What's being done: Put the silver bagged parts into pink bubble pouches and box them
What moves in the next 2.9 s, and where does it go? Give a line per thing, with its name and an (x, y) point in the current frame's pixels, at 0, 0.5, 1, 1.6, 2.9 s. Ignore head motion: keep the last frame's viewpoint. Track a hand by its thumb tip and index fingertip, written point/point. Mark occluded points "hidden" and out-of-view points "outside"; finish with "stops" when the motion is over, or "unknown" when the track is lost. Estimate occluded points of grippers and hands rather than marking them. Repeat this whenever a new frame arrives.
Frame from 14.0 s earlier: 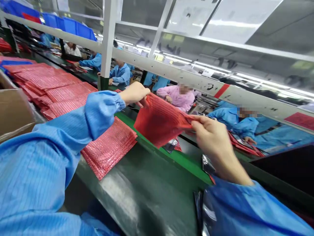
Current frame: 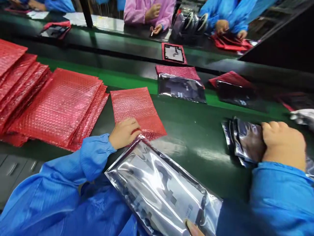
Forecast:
pink bubble pouch: (137, 113) (143, 110) (138, 110) (134, 98) (148, 148)
silver bagged part: hidden hidden (171, 166) (141, 150) (139, 209)
left hand: (142, 131)/(140, 132) (129, 130)/(136, 126) (133, 138)/(131, 140) (127, 119)/(118, 107) (100, 182)/(104, 189)

